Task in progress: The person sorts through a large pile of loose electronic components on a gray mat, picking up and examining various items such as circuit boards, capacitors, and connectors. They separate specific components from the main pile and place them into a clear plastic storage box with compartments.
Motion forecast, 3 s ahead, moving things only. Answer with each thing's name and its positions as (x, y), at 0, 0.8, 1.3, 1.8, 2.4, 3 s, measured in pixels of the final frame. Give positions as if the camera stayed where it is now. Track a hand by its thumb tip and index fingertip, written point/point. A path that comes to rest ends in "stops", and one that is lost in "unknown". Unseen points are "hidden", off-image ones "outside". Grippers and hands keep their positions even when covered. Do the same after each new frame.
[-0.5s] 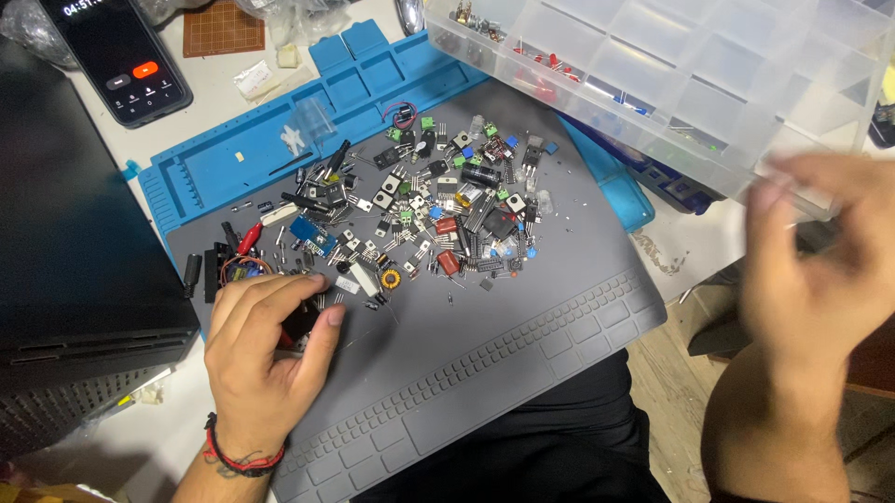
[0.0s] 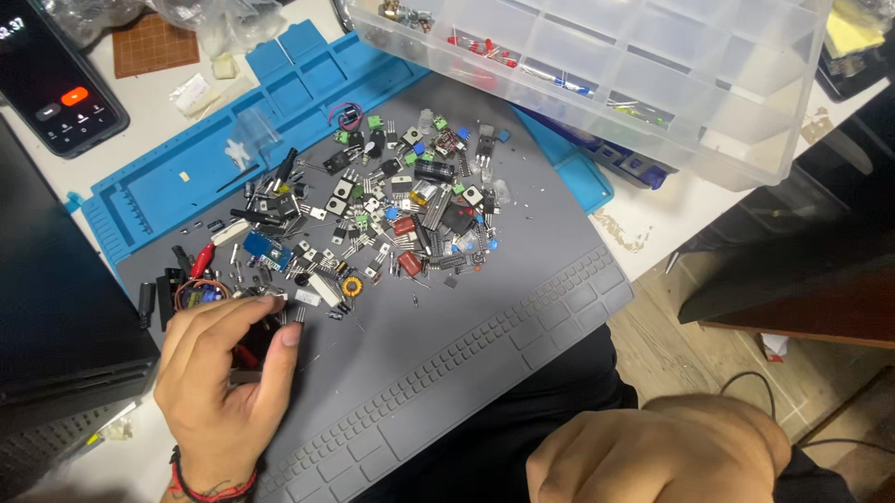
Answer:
right hand: outside (754, 166)/(759, 158) (739, 145)/(754, 147) (663, 281)/(640, 242) (288, 165)/(279, 156) (299, 165)/(292, 163)

